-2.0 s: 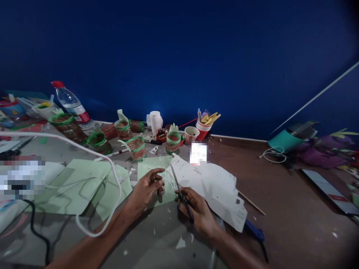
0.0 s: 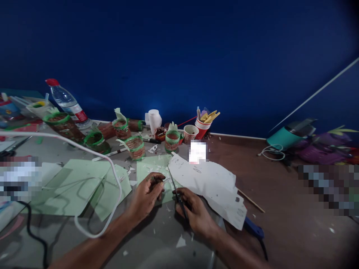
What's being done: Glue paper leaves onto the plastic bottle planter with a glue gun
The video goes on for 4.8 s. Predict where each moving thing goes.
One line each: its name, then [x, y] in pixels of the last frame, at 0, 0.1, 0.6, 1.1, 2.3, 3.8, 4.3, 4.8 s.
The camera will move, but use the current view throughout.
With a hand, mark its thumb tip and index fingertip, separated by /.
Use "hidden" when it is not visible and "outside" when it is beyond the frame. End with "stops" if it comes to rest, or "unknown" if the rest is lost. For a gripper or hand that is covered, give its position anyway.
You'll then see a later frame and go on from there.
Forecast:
small pale green paper leaf: [165, 180] [165, 180] [166, 183] [166, 186] stops
left hand: [166, 182]/[165, 180] [166, 182]/[165, 180] [169, 186]/[167, 182] [171, 187]/[168, 186] [171, 190]/[168, 196] [171, 188]/[167, 195] [172, 189]/[167, 198] [172, 189]/[166, 198]
right hand: [176, 204]/[173, 195] [175, 204]/[172, 195] [175, 205]/[173, 197] [176, 207]/[172, 200] [176, 208]/[171, 201] [176, 210]/[172, 205] [175, 211]/[171, 207] [171, 210]/[173, 207]

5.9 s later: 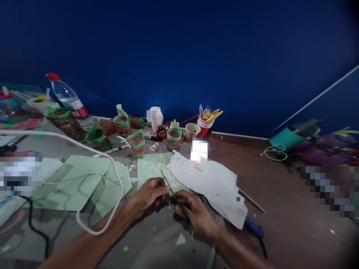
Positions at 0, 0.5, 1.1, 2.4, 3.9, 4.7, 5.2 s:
black-handled scissors: [173, 194] [176, 194] [178, 191] [174, 194] [173, 195] [178, 192] [180, 191]
small pale green paper leaf: [167, 184] [166, 181] [166, 179] [165, 180] [162, 179] [161, 175] [156, 182]
left hand: [174, 186]/[166, 195] [171, 185]/[166, 192] [169, 180]/[165, 184] [164, 183]/[161, 187] [165, 180]/[160, 183] [162, 177]/[164, 171] [163, 185]/[156, 183]
right hand: [173, 210]/[171, 205] [173, 205]/[173, 201] [179, 199]/[178, 197] [171, 205]/[173, 203] [172, 208]/[171, 203] [181, 200]/[177, 197] [182, 198]/[179, 197]

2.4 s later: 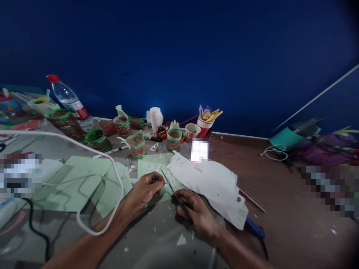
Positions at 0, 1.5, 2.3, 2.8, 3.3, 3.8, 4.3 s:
small pale green paper leaf: [165, 181] [163, 180] [162, 175] [157, 183] [113, 185] [118, 179] [116, 180]
left hand: [164, 183]/[161, 187] [165, 180]/[161, 184] [162, 177]/[164, 172] [163, 185]/[156, 184] [111, 184]/[111, 181] [113, 179]/[121, 176] [108, 180]/[115, 172]
right hand: [172, 206]/[174, 203] [172, 209]/[171, 204] [181, 200]/[177, 198] [182, 199]/[179, 197] [181, 197]/[177, 199] [180, 198]/[179, 199] [186, 198]/[179, 200]

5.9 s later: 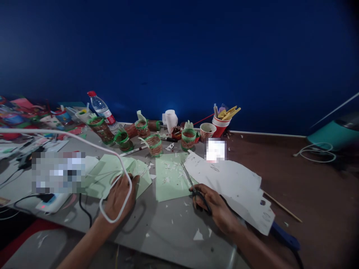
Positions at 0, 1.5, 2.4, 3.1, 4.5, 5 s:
black-handled scissors: [194, 188] [193, 187] [196, 185] [201, 181] [194, 184] [193, 185]
right hand: [201, 192]/[193, 195] [200, 192]/[193, 194] [198, 190]/[195, 192] [203, 184]/[197, 186] [195, 190]/[193, 192] [192, 192]/[191, 193]

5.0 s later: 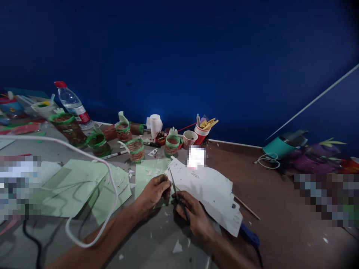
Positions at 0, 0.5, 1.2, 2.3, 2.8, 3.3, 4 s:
right hand: [174, 202]/[173, 203] [172, 204]/[172, 202] [171, 204]/[171, 203] [171, 205]/[172, 206] [173, 207]/[171, 206] [173, 209]/[169, 203] unknown

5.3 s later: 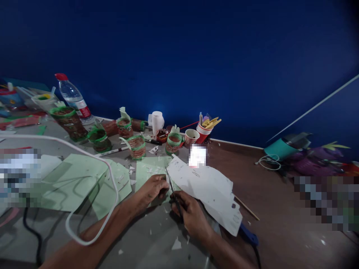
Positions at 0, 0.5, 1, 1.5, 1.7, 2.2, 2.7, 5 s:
black-handled scissors: [173, 193] [181, 188] [182, 188] [182, 188] [181, 189] [179, 189] [177, 190] [174, 192]
left hand: [169, 186]/[163, 192] [172, 184]/[167, 183] [168, 179]/[167, 180] [170, 176]/[168, 175] [170, 176]/[167, 174] [171, 176]/[166, 173] [170, 174]/[163, 172] [171, 173]/[163, 174]
right hand: [172, 204]/[170, 201] [181, 194]/[177, 194] [182, 193]/[177, 194] [183, 194]/[178, 194] [180, 195]/[177, 195] [177, 196]/[175, 194] [177, 197]/[173, 195] [171, 202]/[172, 200]

